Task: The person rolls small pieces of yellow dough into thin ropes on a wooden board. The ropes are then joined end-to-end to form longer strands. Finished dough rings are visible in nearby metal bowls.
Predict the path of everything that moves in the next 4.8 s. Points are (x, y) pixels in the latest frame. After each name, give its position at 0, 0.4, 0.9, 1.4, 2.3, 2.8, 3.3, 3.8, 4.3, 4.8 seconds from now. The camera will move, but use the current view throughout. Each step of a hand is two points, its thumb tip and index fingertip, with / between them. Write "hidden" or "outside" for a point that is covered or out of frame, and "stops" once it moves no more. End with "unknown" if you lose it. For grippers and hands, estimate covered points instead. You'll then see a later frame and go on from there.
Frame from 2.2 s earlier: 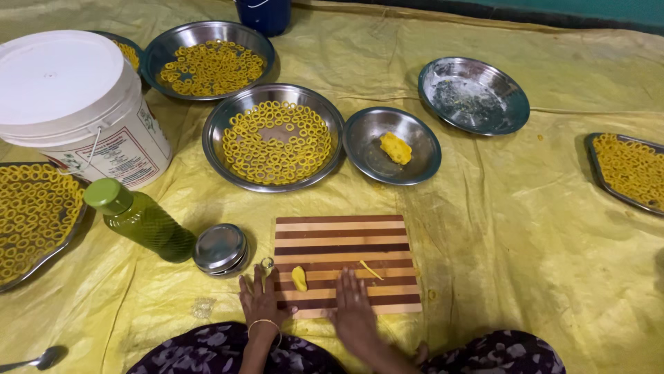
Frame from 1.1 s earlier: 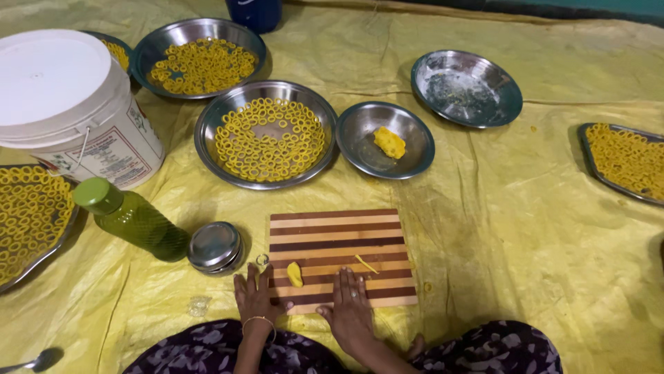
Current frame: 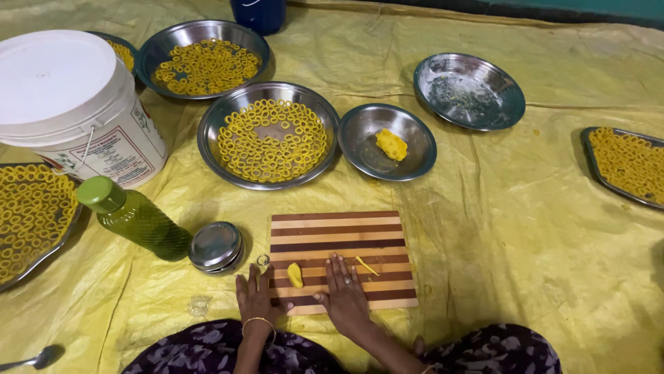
right hand: (311, 299)/(328, 267) (329, 298)/(355, 267) (322, 306)/(341, 274) (321, 310)/(346, 278) (323, 316)/(347, 282) (333, 301)/(364, 273) (333, 310)/(361, 281) (390, 287)/(376, 282) stops

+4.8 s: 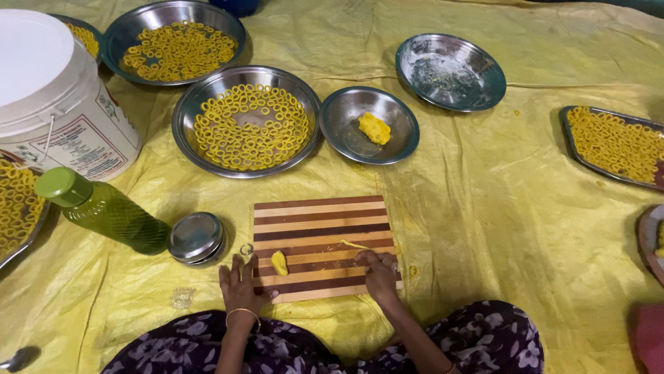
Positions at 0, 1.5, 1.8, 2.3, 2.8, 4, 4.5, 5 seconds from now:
right hand: (373, 272)/(357, 262) (367, 273)/(344, 260) (361, 271)/(341, 256) (360, 275)/(342, 256) (357, 267)/(339, 259) (362, 275)/(342, 260) (363, 284)/(341, 267) (361, 277)/(340, 265)

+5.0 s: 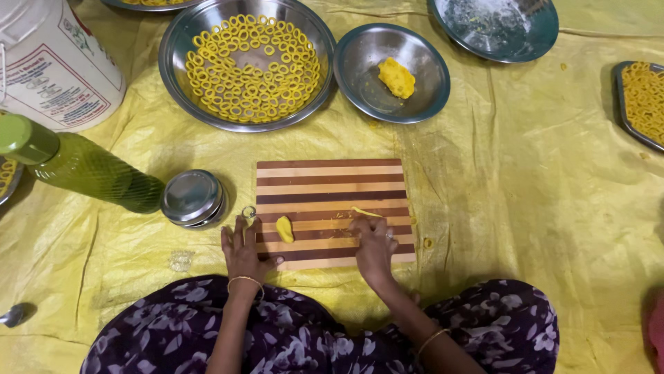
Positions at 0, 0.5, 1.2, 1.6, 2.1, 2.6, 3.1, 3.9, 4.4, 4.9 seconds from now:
right hand: (371, 246)/(350, 232) (371, 250)/(352, 233) (368, 250)/(347, 234) (367, 247)/(347, 234) (372, 251)/(348, 235) (370, 250)/(348, 236) (363, 257)/(340, 240) (361, 256)/(339, 242) (357, 258)/(332, 240) (310, 269)/(316, 232)

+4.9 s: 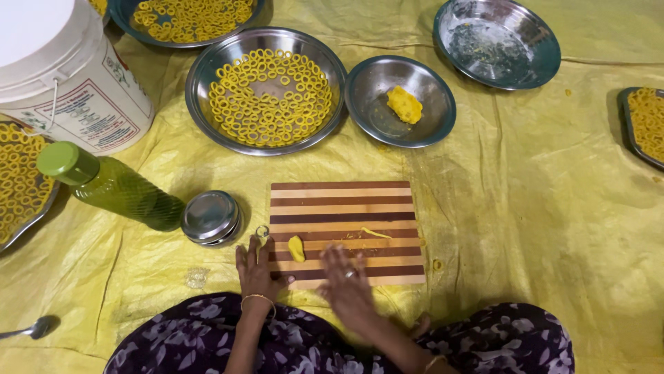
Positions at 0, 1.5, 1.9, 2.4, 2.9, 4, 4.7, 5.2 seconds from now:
thick yellow dough piece: (296, 248) (363, 220) (357, 235) (349, 256) (363, 216) (354, 209) (344, 225) (340, 227)
right hand: (319, 286)/(326, 250) (366, 180)/(397, 165) (354, 210)/(378, 189) (335, 265)/(355, 236) (367, 181)/(396, 168) (333, 166)/(352, 140) (291, 214)/(300, 185) (288, 206)/(301, 181)

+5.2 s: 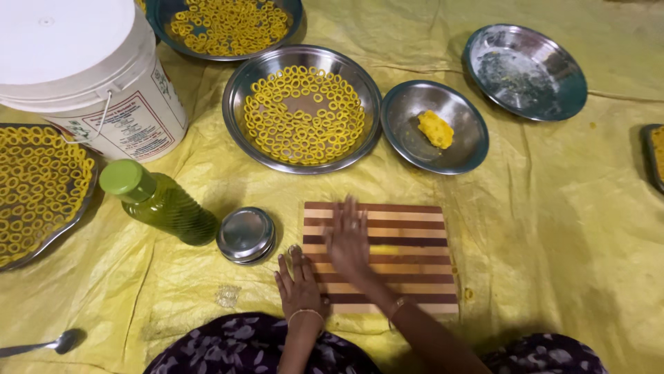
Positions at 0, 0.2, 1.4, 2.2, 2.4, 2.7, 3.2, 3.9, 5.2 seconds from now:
striped wooden cutting board: (377, 257) (377, 257) (379, 260) (378, 261) (378, 261) (372, 278) (375, 258) stops
thick yellow dough piece: (376, 250) (378, 277) (414, 247) (402, 245) (412, 240) (402, 271) (401, 242) (395, 276) (392, 289)
left hand: (323, 301)/(301, 259) (321, 296)/(302, 255) (326, 306)/(303, 258) (327, 306)/(305, 258) (323, 307)/(303, 257) (296, 292)/(297, 257) (334, 316)/(306, 262) (335, 319)/(306, 262) (364, 307)/(377, 277)
right hand: (325, 226)/(339, 201) (334, 279)/(333, 262) (423, 219)/(455, 207) (408, 221)/(427, 201) (424, 210)/(444, 195) (411, 242)/(427, 224) (406, 212)/(423, 193) (369, 259)/(382, 232) (410, 303)/(414, 286)

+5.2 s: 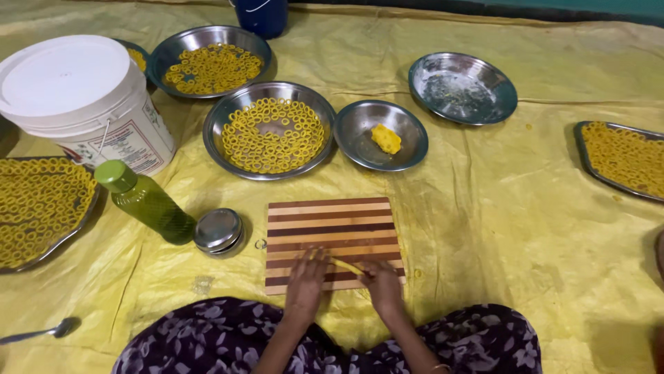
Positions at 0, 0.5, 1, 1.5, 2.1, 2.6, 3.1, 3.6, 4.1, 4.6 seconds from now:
thick yellow dough piece: (342, 264) (358, 256) (352, 267) (343, 276) (295, 244) (278, 222) (282, 238) stops
small yellow dough piece: hidden hidden hidden (371, 260) (406, 250) (378, 260) (371, 259) (371, 253) (372, 247) (373, 242)
left hand: (319, 281)/(327, 254) (356, 262)/(356, 251) (363, 257)/(363, 256) (359, 260)/(359, 262) (307, 241)/(303, 242) (285, 230)/(278, 214) (332, 239)/(323, 215) (330, 232)/(321, 217) stops
right hand: (360, 277)/(364, 263) (365, 261)/(367, 252) (371, 266)/(368, 249) (368, 266)/(364, 256) (406, 251)/(401, 241) (383, 258)/(381, 256) (375, 262)/(375, 253) (367, 220)/(385, 205) (358, 213)/(374, 194) (373, 202)/(391, 185)

